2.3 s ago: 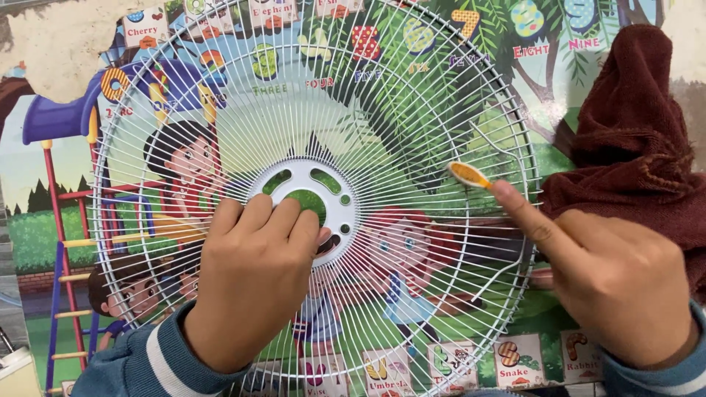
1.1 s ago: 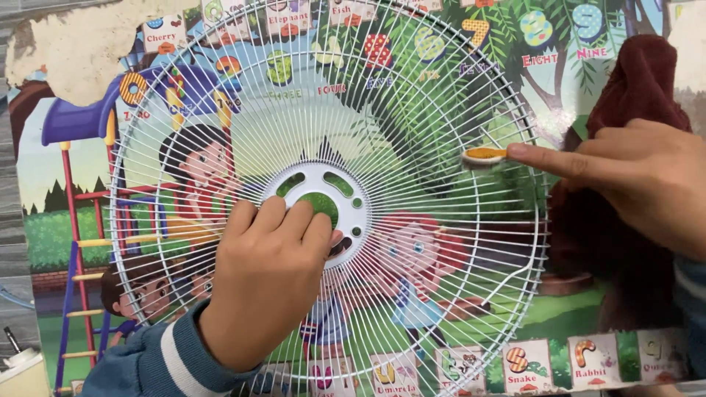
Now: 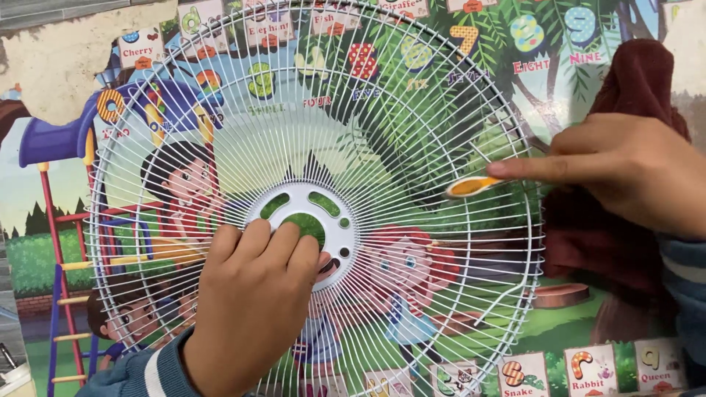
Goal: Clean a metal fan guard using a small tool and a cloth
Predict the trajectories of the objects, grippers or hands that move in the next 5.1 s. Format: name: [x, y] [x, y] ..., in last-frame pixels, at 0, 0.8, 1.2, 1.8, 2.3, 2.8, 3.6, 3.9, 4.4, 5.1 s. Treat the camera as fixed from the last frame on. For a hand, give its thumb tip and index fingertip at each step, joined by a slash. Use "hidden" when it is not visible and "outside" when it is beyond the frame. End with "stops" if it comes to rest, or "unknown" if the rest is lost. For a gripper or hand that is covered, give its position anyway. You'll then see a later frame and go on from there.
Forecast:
white wire fan guard: [304, 229] [306, 229] [305, 227] [304, 228] [307, 236] [315, 224] stops
orange and white toothbrush: [482, 183] [501, 176] [496, 177] [478, 169] [498, 147] [465, 170] [512, 184] [510, 163] [496, 173] [492, 156]
left hand: [323, 251]/[304, 257] [325, 250]/[305, 255] [324, 249]/[303, 256] [325, 249]/[306, 252] [324, 244]/[309, 242] [330, 233]/[317, 228] stops
right hand: [565, 177]/[496, 167] [578, 174]/[519, 165] [579, 169]/[511, 161] [565, 175]/[495, 158] [568, 178]/[514, 144] [539, 209]/[485, 162] [543, 246]/[511, 166] [544, 218]/[527, 135] [537, 230]/[502, 158] [553, 214]/[508, 149]

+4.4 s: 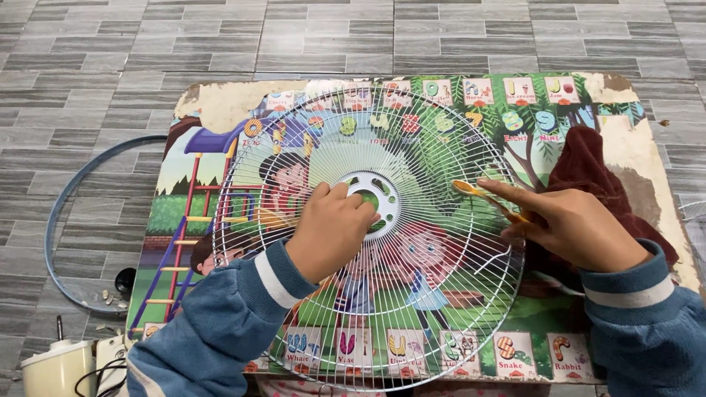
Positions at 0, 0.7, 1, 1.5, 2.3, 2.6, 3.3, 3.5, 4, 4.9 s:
orange and white toothbrush: [482, 195] [479, 183] [483, 187] [468, 194] [479, 181] [479, 182] [475, 210] [479, 186] [480, 206] [477, 193]
right hand: [512, 239]/[485, 183] [520, 226]/[487, 176] [520, 232]/[489, 176] [511, 234]/[479, 184] [518, 230]/[488, 175] [512, 242]/[483, 183] [520, 256]/[480, 197] [515, 241]/[491, 182] [524, 271]/[490, 191] [518, 252]/[483, 186]

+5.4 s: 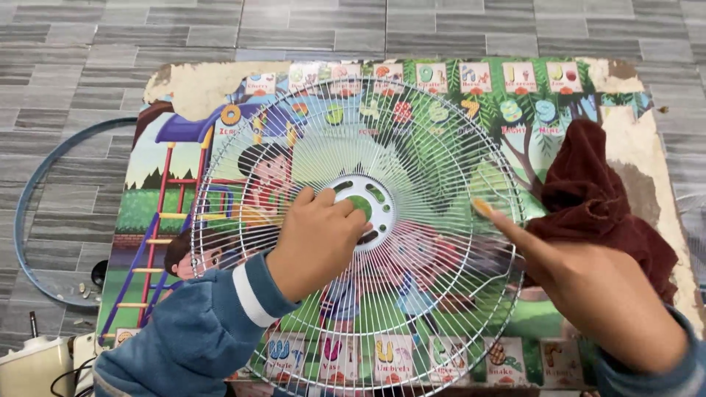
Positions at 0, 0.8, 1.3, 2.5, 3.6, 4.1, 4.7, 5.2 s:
orange and white toothbrush: [487, 211] [493, 195] [500, 187] [483, 196] [495, 212] [482, 196] stops
right hand: [535, 275]/[490, 198] [532, 253]/[501, 197] [536, 242]/[511, 193] [515, 249]/[493, 192] [536, 267]/[500, 202] [523, 258]/[493, 193] stops

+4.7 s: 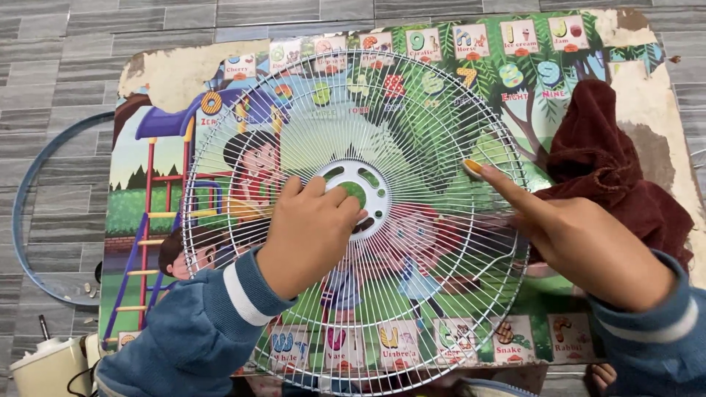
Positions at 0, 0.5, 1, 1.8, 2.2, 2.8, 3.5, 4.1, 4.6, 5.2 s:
white wire fan guard: [351, 202] [352, 205] [355, 202] [354, 204] [357, 200] [351, 196] [349, 198] [345, 198] [321, 191] [321, 190]
orange and white toothbrush: [478, 170] [477, 168] [492, 177] [487, 169] [490, 157] [474, 165] [474, 180] [465, 173] [403, 234] [418, 240]
left hand: [361, 214]/[351, 210] [362, 212]/[352, 209] [363, 216]/[359, 210] [362, 218]/[358, 213] [365, 211]/[361, 206] [363, 206]/[352, 203] [361, 207]/[349, 206] [353, 206]/[347, 207] [322, 208]/[320, 203] [327, 205]/[320, 204]
right hand: [521, 233]/[487, 164] [524, 231]/[489, 163] [533, 231]/[498, 169] [516, 248]/[499, 169] [526, 232]/[506, 160] [509, 228]/[490, 165] [512, 240]/[485, 176] [499, 231]/[467, 168] [471, 270]/[416, 225] [498, 253]/[431, 232]

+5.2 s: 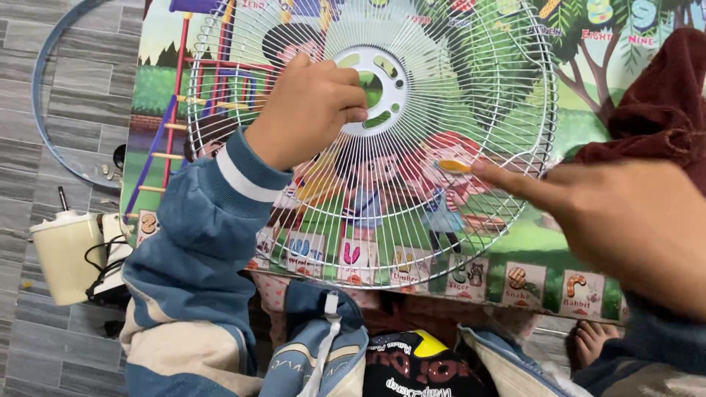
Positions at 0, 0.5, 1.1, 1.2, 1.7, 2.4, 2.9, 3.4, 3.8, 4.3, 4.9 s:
white wire fan guard: [364, 93] [365, 95] [371, 100] [371, 110] [373, 124] [379, 120] [361, 102] [357, 108] [362, 107] [373, 77] [377, 91]
orange and white toothbrush: [462, 168] [449, 119] [438, 139] [459, 117] [444, 102] [475, 68] [514, 65] [509, 68] [514, 65] [538, 41] [547, 31]
left hand: [368, 111]/[359, 110] [366, 114]/[361, 111] [381, 108]/[376, 113] [386, 113]/[379, 119] [393, 125]/[382, 124] [399, 156]/[381, 138] [331, 110]/[335, 113] [318, 165]/[331, 117] [355, 139]/[350, 121] [406, 92]/[369, 95] [371, 122]/[364, 110]
right hand: [552, 196]/[481, 160] [534, 212]/[464, 128] [531, 192]/[455, 132] [549, 175]/[479, 112] [515, 135]/[460, 83] [564, 126]/[497, 66] [605, 138]/[542, 65] [606, 124]/[536, 63] [608, 126]/[541, 62] [612, 119]/[564, 47] [632, 100]/[574, 40]

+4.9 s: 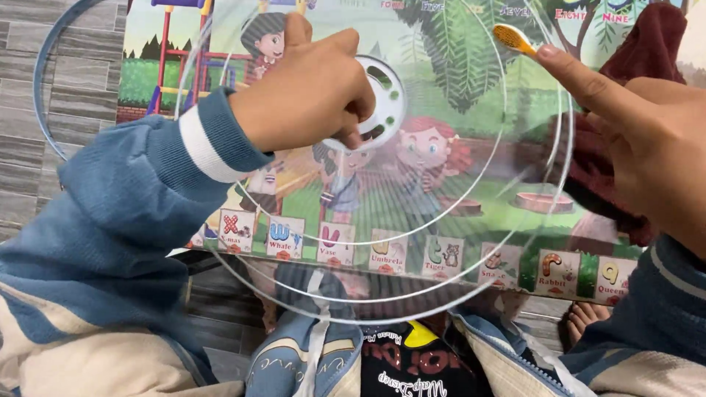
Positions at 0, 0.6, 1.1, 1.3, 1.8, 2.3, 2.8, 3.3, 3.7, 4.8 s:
white wire fan guard: [360, 106] [355, 128] [360, 114] [364, 108] [368, 110] stops
orange and white toothbrush: [522, 44] [478, 82] [469, 87] [462, 95] [437, 172] [461, 98] [446, 120] [402, 169] [419, 150] [480, 114]
left hand: [355, 136]/[347, 124] [342, 114]/[345, 125] [335, 107]/[342, 117] [332, 101]/[348, 106] [338, 102]/[349, 116] [357, 106]/[352, 117] [351, 104]/[351, 118] [347, 106]/[350, 123] [349, 105]/[354, 121] [345, 115]/[354, 123]
right hand: [608, 109]/[548, 52] [569, 138]/[505, 84] [562, 157]/[494, 87] [535, 156]/[487, 92] [536, 201]/[456, 156] [558, 169]/[473, 117] [531, 189]/[466, 154] [501, 206]/[427, 164] [510, 173]/[452, 124] [547, 206]/[502, 147]

